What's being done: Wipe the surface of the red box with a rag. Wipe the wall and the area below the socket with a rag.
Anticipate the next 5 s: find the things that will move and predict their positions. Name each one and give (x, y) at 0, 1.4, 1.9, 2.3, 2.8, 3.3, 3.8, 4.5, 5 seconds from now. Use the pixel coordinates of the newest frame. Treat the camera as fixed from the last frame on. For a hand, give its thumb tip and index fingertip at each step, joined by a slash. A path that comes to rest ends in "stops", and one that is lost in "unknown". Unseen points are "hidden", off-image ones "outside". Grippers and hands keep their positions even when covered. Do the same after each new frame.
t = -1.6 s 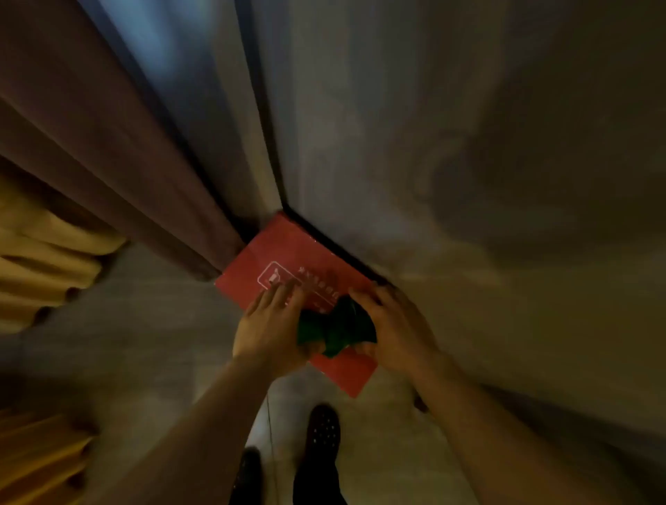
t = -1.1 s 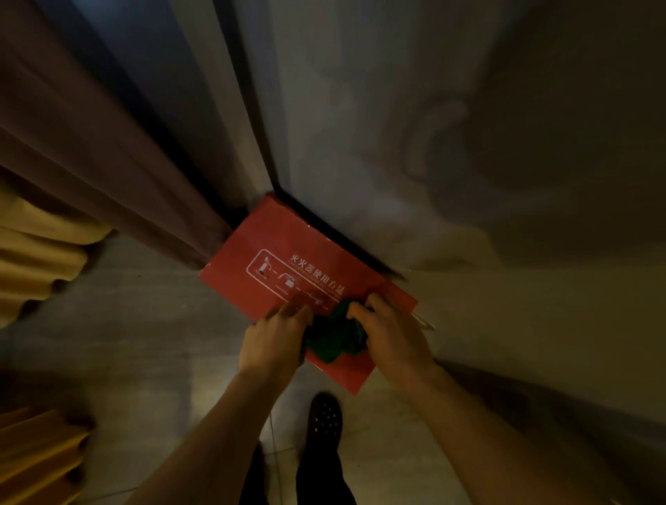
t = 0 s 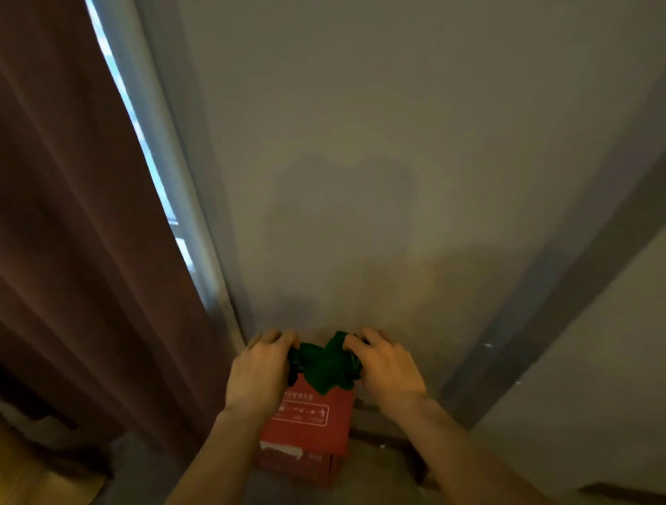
green rag: (326, 365) (541, 400) (443, 385) (431, 401) (414, 449) (396, 472) (387, 468) (390, 459) (390, 458)
left hand: (287, 363)/(296, 346) (484, 383)/(502, 369) (400, 379)/(412, 364) (399, 399)/(405, 384) (391, 447)/(396, 434) (379, 469)/(384, 462) (372, 465)/(380, 458) (382, 460)/(385, 454) (381, 460)/(387, 452)
right hand: (368, 366)/(346, 342) (589, 413)/(567, 376) (478, 398)/(464, 371) (461, 413)/(448, 392) (433, 459)/(426, 444) (410, 478)/(406, 465) (399, 475)/(395, 462) (394, 465)/(395, 454) (386, 462)/(391, 447)

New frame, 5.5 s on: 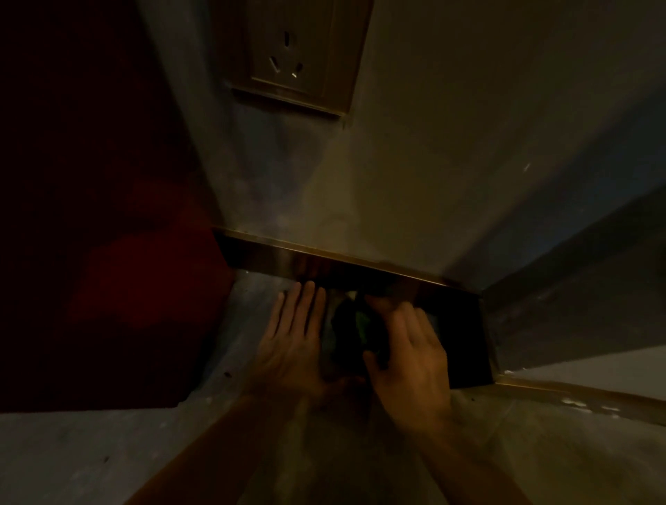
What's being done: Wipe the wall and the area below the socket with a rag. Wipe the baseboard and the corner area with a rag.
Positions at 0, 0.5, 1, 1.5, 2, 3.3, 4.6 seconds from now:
green rag: (358, 331) (337, 302) (338, 305) (359, 299) (374, 303) (390, 356) (525, 471)
left hand: (359, 372)/(317, 297) (358, 365)/(309, 296) (359, 366)/(309, 292) (358, 367)/(310, 295) (357, 368)/(311, 294) (346, 360)/(362, 344) (457, 433)/(490, 423)
right hand: (367, 355)/(372, 300) (334, 314)/(325, 306) (334, 315)/(332, 305) (346, 318)/(347, 313) (376, 328)/(364, 313) (396, 366)/(405, 325) (571, 502)/(577, 472)

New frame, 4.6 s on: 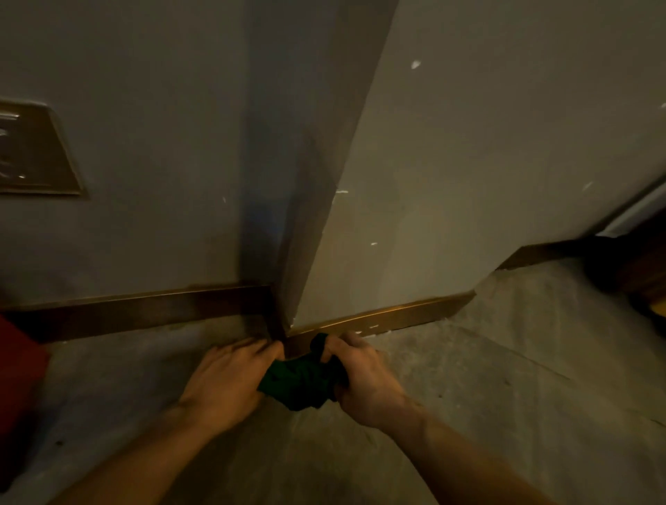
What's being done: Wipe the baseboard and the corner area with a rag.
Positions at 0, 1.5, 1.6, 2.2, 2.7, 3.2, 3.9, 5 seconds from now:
green rag: (304, 379) (388, 375) (387, 372) (353, 363) (340, 364) (350, 364) (383, 350) (414, 344)
left hand: (264, 380)/(280, 361) (373, 383)/(383, 367) (376, 380)/(379, 357) (382, 394)/(335, 351) (379, 398)/(329, 357) (381, 400)/(329, 356) (382, 398)/(333, 352) (386, 393)/(338, 343)
right hand: (331, 382)/(322, 361) (387, 392)/(379, 356) (388, 383)/(384, 360) (379, 394)/(359, 366) (354, 359)/(340, 351) (365, 353)/(357, 349) (405, 336)/(393, 332) (440, 358)/(425, 335)

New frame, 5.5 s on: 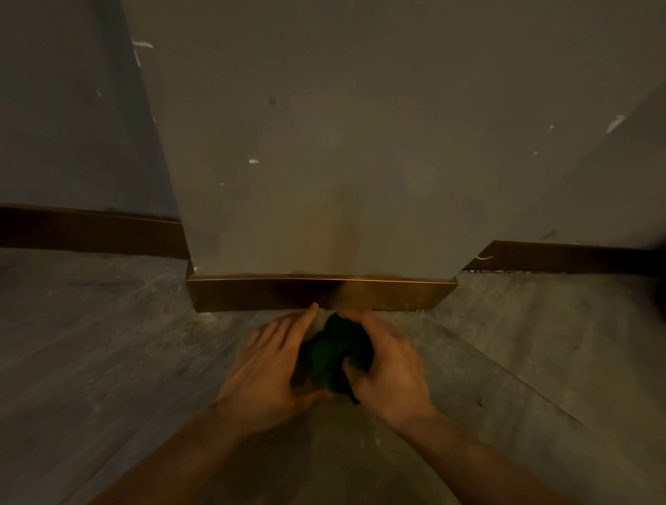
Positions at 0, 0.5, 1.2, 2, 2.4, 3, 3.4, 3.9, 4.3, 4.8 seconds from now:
green rag: (337, 354) (333, 364) (397, 299) (528, 290) (536, 297) (508, 282) (502, 274) (473, 277) (475, 278) (493, 276)
left hand: (337, 394)/(312, 303) (301, 378)/(319, 348) (337, 318)/(367, 278) (492, 286)/(517, 247) (517, 300)/(527, 267) (508, 297)/(495, 254) (515, 314)/(473, 270) (509, 318)/(455, 279) (507, 318)/(453, 282) (510, 316)/(456, 276)
right hand: (344, 364)/(339, 314) (341, 382)/(336, 338) (423, 318)/(420, 272) (549, 303)/(539, 255) (544, 311)/(541, 278) (516, 294)/(507, 272) (516, 286)/(509, 265) (483, 274)/(472, 268) (477, 267)/(469, 266) (510, 265)/(495, 258)

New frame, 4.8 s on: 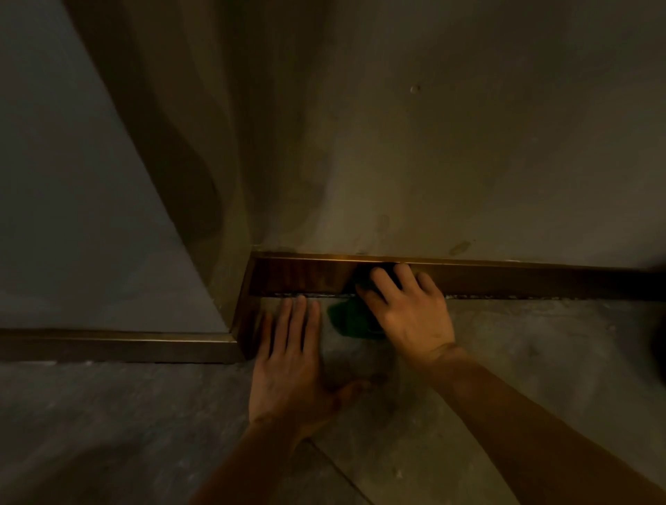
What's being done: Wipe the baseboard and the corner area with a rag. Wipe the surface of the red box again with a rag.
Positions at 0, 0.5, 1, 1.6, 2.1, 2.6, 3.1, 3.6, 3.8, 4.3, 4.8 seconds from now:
green rag: (360, 310) (394, 306) (414, 308) (375, 346) (340, 342) (319, 368) (274, 418) (61, 429) hidden hidden hidden
left hand: (368, 379)/(313, 305) (368, 379)/(314, 303) (365, 377)/(314, 298) (386, 400)/(353, 288) (303, 356)/(325, 316) (304, 375)/(313, 331) (245, 402)/(273, 343) outside/(66, 311) unknown
right hand: (385, 295)/(371, 280) (428, 304)/(412, 283) (449, 330)/(441, 292) (388, 342)/(383, 317) (331, 381)/(350, 318) (354, 391)/(333, 340) (313, 427)/(278, 382) (157, 423)/(62, 350) unknown

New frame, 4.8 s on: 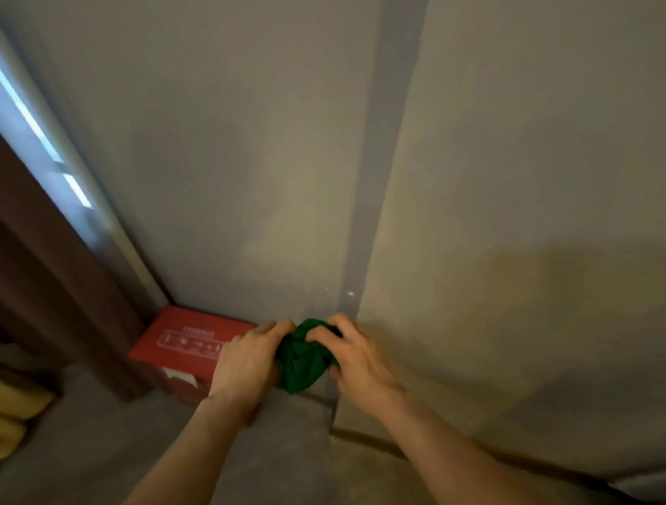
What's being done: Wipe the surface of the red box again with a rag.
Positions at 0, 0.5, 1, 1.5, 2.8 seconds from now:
green rag: (305, 356) (261, 304) (129, 305) (133, 305) (205, 335)
left hand: (281, 361)/(293, 336) (225, 309)/(237, 278) (101, 311)/(102, 282) (102, 314)/(109, 285) (199, 359)/(188, 329)
right hand: (333, 360)/(307, 335) (306, 299)/(260, 267) (180, 293)/(127, 269) (164, 295)/(129, 278) (214, 347)/(206, 321)

